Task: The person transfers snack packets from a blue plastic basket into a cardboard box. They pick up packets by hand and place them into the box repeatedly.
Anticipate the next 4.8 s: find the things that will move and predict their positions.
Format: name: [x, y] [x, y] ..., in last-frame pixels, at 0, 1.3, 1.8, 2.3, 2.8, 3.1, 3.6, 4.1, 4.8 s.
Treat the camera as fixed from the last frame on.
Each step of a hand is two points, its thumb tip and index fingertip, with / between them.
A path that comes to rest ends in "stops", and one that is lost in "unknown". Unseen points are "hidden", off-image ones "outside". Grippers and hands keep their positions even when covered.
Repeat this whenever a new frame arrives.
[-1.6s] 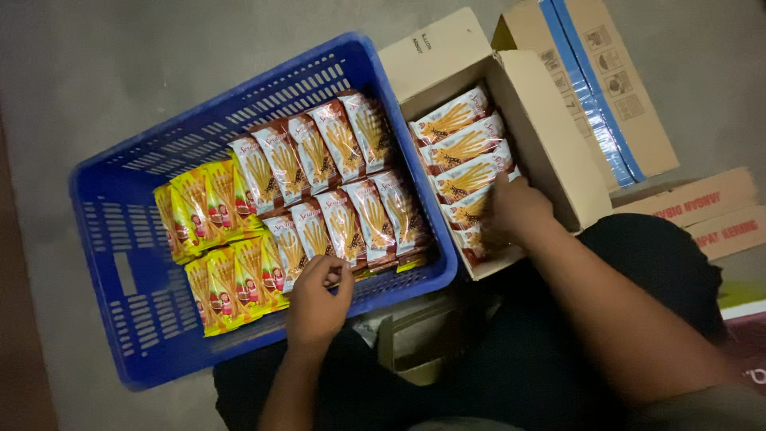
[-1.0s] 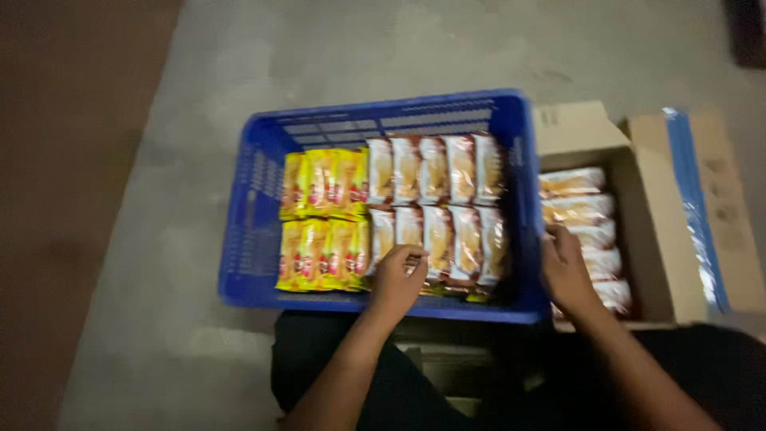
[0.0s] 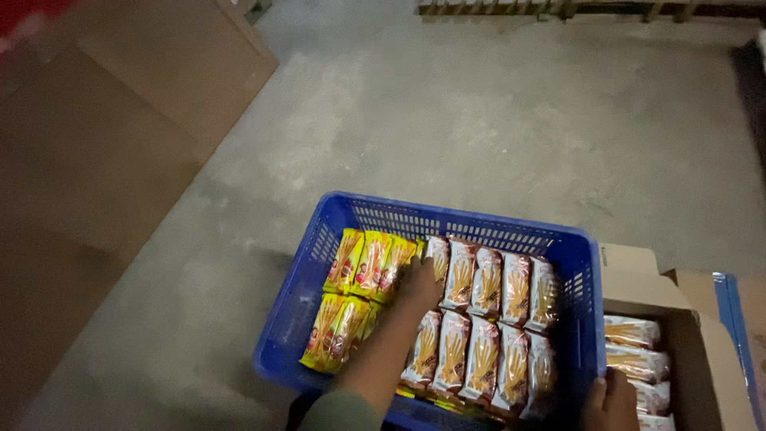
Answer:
white and brown snack packet: [436, 263] [487, 370] outside outside [660, 358] [627, 333] [633, 332] [623, 328] [632, 331]
left hand: [439, 282]/[430, 266] [473, 405]/[477, 382] outside outside outside/[559, 426] outside/[549, 424] outside/[559, 430] outside/[544, 428] [509, 403]/[511, 406]
right hand: [601, 381]/[603, 375] [599, 379]/[612, 371] outside outside [710, 398]/[716, 379] [675, 361]/[665, 342] [602, 355]/[617, 316] [588, 356]/[592, 320] [609, 381]/[597, 373]

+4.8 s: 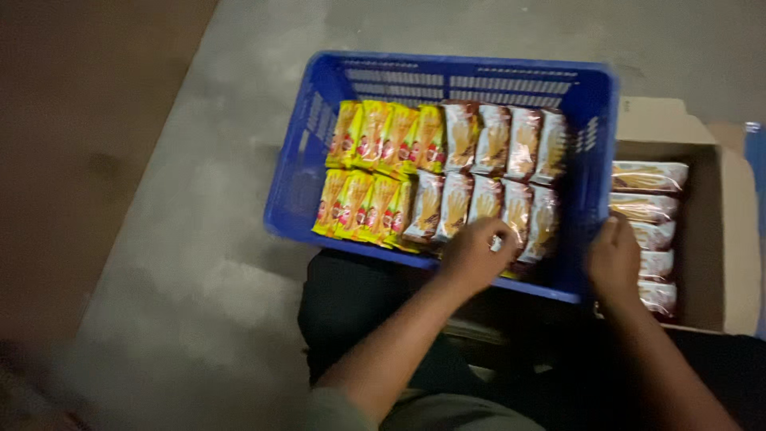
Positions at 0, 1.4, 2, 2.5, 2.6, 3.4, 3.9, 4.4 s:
white and brown snack packet: [425, 207] [417, 200] [463, 207] [522, 275] [527, 278] [665, 205] [626, 207] [640, 202]
left hand: [509, 237]/[511, 241] [415, 221]/[397, 185] [439, 238]/[446, 221] [491, 291]/[516, 277] [496, 291]/[519, 279] [504, 274]/[497, 259] [500, 263]/[492, 255] [494, 261]/[489, 252]
right hand: [613, 219]/[603, 217] [625, 220]/[614, 229] [565, 236]/[569, 203] [550, 298]/[541, 261] [553, 302]/[546, 264] [702, 221]/[704, 207] [652, 220]/[653, 203] [594, 199]/[665, 184]

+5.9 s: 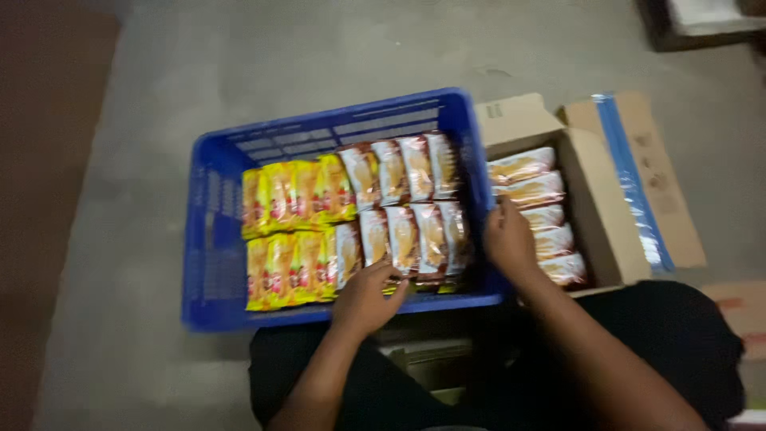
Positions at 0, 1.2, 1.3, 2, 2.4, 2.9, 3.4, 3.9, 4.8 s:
white and brown snack packet: [348, 253] [345, 252] [345, 252] [317, 242] [392, 272] [463, 315] [554, 218] [532, 225] [529, 225]
left hand: [403, 283]/[401, 281] [362, 264]/[331, 262] [363, 264]/[335, 267] [317, 265]/[300, 245] [372, 301]/[370, 268] [466, 340]/[458, 281] [426, 289]/[420, 272] [419, 276]/[417, 278] [423, 275]/[417, 280]
right hand: [496, 211]/[493, 203] [510, 209]/[509, 213] [511, 210]/[509, 212] [508, 205]/[506, 209] [462, 259]/[445, 225] [507, 322]/[488, 291] [589, 234]/[592, 212] [554, 233]/[545, 216] [496, 234]/[547, 205]

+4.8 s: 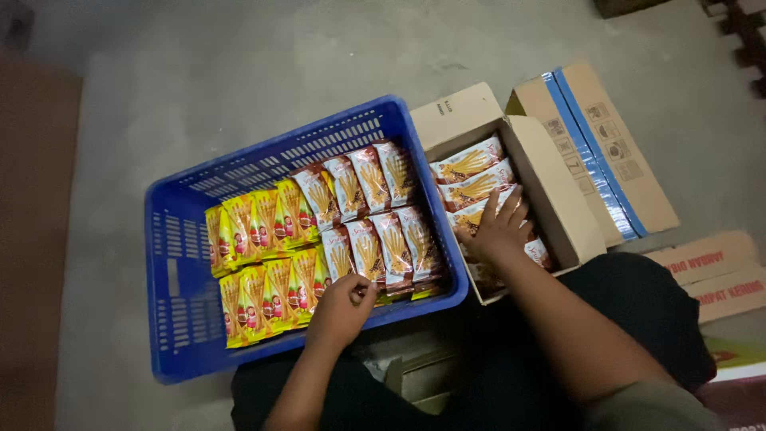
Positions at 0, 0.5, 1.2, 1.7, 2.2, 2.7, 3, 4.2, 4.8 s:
white and brown snack packet: [318, 196] [318, 196] [318, 196] [316, 192] [314, 197] [316, 224] [358, 261] [508, 221] [492, 246]
left hand: [377, 287]/[373, 292] [361, 288]/[361, 292] [298, 233]/[299, 229] [322, 193]/[303, 184] [319, 203]/[288, 192] [322, 253]/[313, 239] [350, 305]/[344, 286] [398, 291]/[384, 259] [398, 282]/[397, 272]
right hand: [454, 230]/[499, 193] [451, 223]/[454, 207] [445, 223]/[450, 226] [454, 224]/[461, 226] [450, 224]/[457, 228] [442, 222]/[449, 231] [454, 233]/[455, 217] [553, 236]/[546, 211] [523, 243]/[505, 221]

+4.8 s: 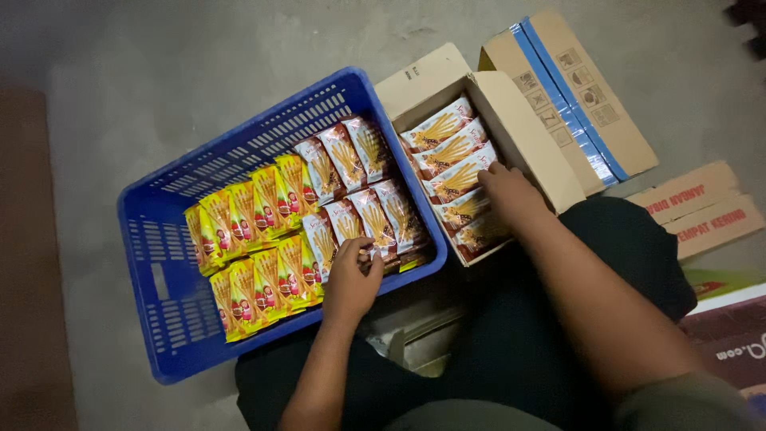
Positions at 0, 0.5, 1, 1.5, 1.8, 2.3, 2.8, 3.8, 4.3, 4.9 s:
white and brown snack packet: [322, 244] [322, 244] [322, 244] [322, 244] [322, 244] [322, 244] [320, 246] [303, 271] [373, 294] [477, 207]
left hand: [375, 254]/[374, 245] [376, 253]/[374, 243] [375, 254]/[374, 245] [369, 262]/[371, 258] [320, 265]/[324, 265] [318, 267]/[309, 265] [340, 262]/[303, 249] [304, 306]/[288, 275] [368, 323]/[367, 279] [353, 274]/[350, 257]
right hand: [499, 201]/[480, 182] [442, 222]/[489, 177] [442, 218]/[486, 177] [445, 194]/[452, 182] [414, 216]/[426, 195] [420, 216]/[429, 205] [425, 215]/[432, 202] [413, 223]/[426, 192] [421, 293]/[393, 262] [513, 226]/[515, 196]

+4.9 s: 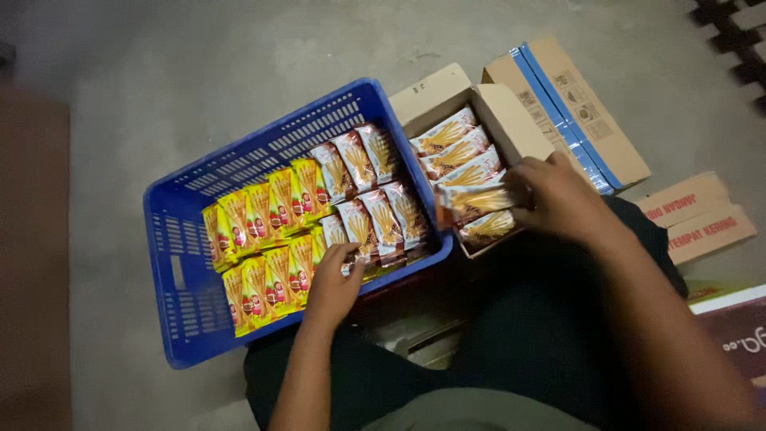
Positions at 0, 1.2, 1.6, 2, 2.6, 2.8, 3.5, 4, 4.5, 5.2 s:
white and brown snack packet: [479, 199] [491, 217] [491, 218] [487, 225] [501, 215] stops
white and brown snack packet: [336, 238] [336, 238] [336, 238] [336, 238] [336, 238] [336, 238] [339, 239] [323, 245] [288, 242] [383, 264]
left hand: [363, 259]/[360, 244] [357, 252]/[361, 250] [356, 254]/[359, 252] [357, 256]/[359, 253] [332, 251]/[332, 251] [315, 246]/[310, 256] [343, 244]/[310, 243] [312, 268]/[304, 271] [280, 270]/[256, 256] [374, 292]/[361, 258]
right hand: [512, 217]/[514, 189] [456, 231]/[496, 190] [454, 227]/[490, 188] [471, 227]/[494, 188] [416, 203]/[426, 183] [429, 208]/[432, 193] [435, 206]/[439, 185] [434, 205]/[437, 186] [437, 207]/[442, 188] [422, 278]/[391, 231]

